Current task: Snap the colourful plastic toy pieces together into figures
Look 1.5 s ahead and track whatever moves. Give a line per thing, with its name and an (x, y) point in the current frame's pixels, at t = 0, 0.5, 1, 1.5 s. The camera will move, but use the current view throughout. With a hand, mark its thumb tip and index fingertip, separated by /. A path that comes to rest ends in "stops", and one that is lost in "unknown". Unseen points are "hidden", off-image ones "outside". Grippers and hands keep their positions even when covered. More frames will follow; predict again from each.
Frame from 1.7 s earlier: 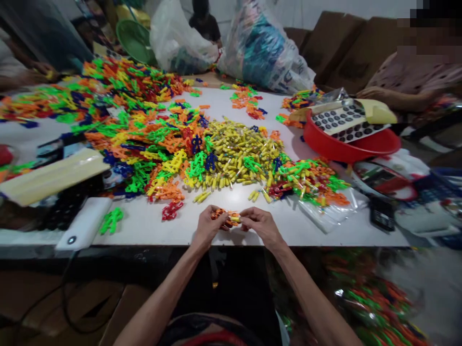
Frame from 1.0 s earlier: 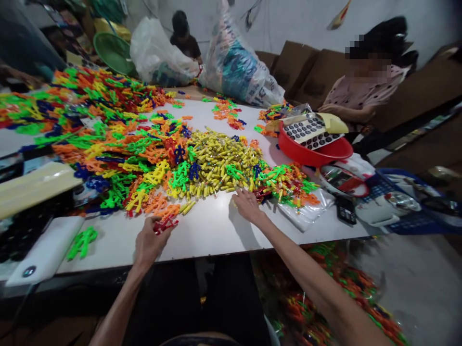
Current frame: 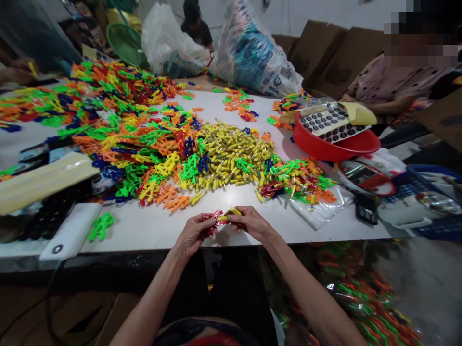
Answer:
orange plastic toy figure: (177, 201) (177, 201) (174, 186) (216, 207)
left hand: (219, 219)/(215, 219) (223, 218)/(223, 215) (183, 194)/(186, 193) (216, 202)/(211, 200)

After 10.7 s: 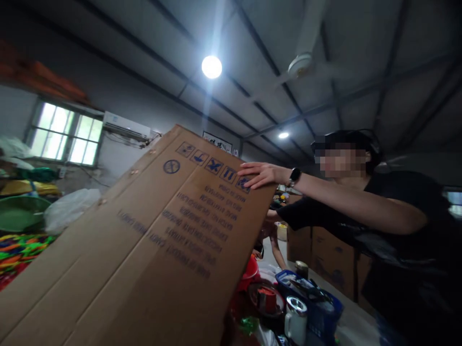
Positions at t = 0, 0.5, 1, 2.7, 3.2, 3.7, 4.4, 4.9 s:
large cardboard box: (148, 250) (234, 128) hidden hidden hidden hidden hidden hidden
right hand: (256, 176)/(242, 169) (320, 132)/(301, 131) outside unknown

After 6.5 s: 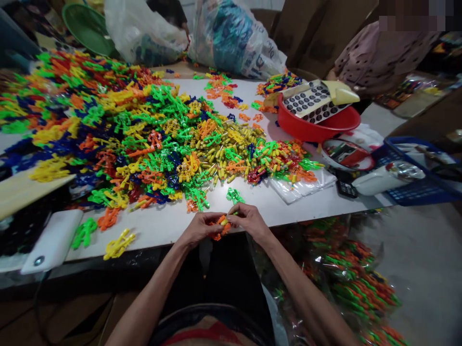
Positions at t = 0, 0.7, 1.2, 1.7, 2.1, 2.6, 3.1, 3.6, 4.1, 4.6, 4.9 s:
green plastic toy figure: (235, 196) (232, 205) (212, 208) (221, 217) (225, 221) hidden hidden hidden hidden hidden hidden
green plastic toy figure: hidden hidden hidden hidden hidden hidden (203, 195) (204, 192) (213, 209) (211, 211) (214, 212)
small yellow plastic pegs: hidden hidden hidden hidden hidden hidden (232, 188) (226, 204) (225, 208) stops
left hand: (226, 228)/(228, 218) (228, 201)/(231, 204) (219, 203)/(215, 206) (224, 216)/(220, 213) (227, 222)/(223, 218) (219, 193)/(220, 189) (202, 200)/(196, 198) (213, 192)/(205, 189) (215, 201)/(208, 201) (212, 203)/(209, 204) (216, 205)/(211, 203)
right hand: (227, 218)/(229, 218) (242, 181)/(235, 179) (231, 183)/(229, 187) (230, 208)/(229, 208) (230, 210)/(232, 214) (265, 162)/(266, 161) (233, 189)/(233, 189) (226, 203)/(226, 205) (228, 207)/(225, 209) (226, 205)/(227, 212) (227, 204)/(229, 212)

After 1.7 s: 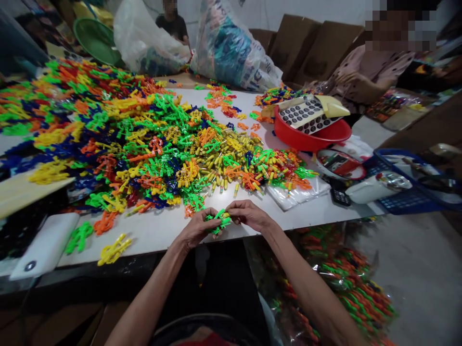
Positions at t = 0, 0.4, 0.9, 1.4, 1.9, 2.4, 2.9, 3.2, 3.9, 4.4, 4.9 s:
green plastic toy figure: hidden hidden hidden (202, 201) (204, 197) (212, 214) (210, 216) (213, 217) (235, 206) (250, 197) (250, 197)
orange plastic toy figure: hidden hidden hidden hidden hidden (199, 204) (199, 204) (199, 204) (201, 202) (200, 216) (221, 213)
small yellow plastic pegs: hidden hidden hidden (231, 194) (225, 210) (223, 214) (222, 214) (223, 216) hidden hidden hidden
small yellow plastic pegs: hidden hidden hidden hidden hidden hidden hidden hidden hidden (219, 190) (242, 207)
left hand: (222, 222)/(218, 219) (225, 227)/(221, 224) (218, 199)/(218, 195) (201, 205)/(195, 203) (212, 198)/(204, 194) (214, 206)/(207, 206) (211, 209)/(208, 209) (215, 211)/(210, 209) (201, 207)/(198, 203) (206, 207)/(201, 210) (210, 200)/(217, 190)
right hand: (228, 214)/(227, 214) (228, 216)/(231, 219) (262, 170)/(264, 168) (232, 195)/(232, 195) (225, 209)/(224, 211) (226, 212)/(224, 215) (225, 211)/(225, 218) (225, 210)/(227, 218) (240, 179)/(242, 181) (218, 197)/(221, 199) (243, 199)/(236, 204)

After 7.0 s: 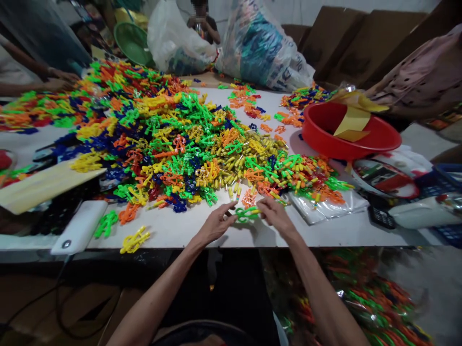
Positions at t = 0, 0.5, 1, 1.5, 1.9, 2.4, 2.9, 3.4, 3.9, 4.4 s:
green plastic toy figure: (246, 213) (274, 209) stops
green plastic toy figure: (209, 196) (212, 191) (222, 220) (228, 227) (229, 226) (274, 181) hidden hidden hidden hidden
yellow plastic toy figure: (135, 240) (135, 240) (135, 240) (135, 240) (135, 240) (139, 235) (190, 223) (209, 214) (215, 220) (228, 226)
small yellow plastic pegs: hidden (234, 192) (232, 212) (237, 222) (236, 222) hidden hidden hidden hidden hidden
small yellow plastic pegs: hidden hidden hidden hidden hidden hidden (221, 198) (224, 196) (225, 214) (235, 221)
left hand: (233, 216)/(236, 204) (213, 194)/(218, 191) (225, 219)/(222, 222) (232, 228)/(229, 228) (234, 228)/(229, 229) (155, 232)/(152, 222) (191, 206)/(194, 210) (212, 211)/(210, 211) (219, 222)/(215, 225) (232, 227)/(225, 230)
right hand: (259, 202)/(259, 207) (238, 196)/(237, 191) (235, 210)/(237, 217) (238, 216)/(241, 221) (239, 221)/(238, 219) (264, 184)/(265, 184) (221, 203)/(224, 205) (223, 200)/(221, 200) (228, 209)/(232, 218) (235, 217)/(237, 224)

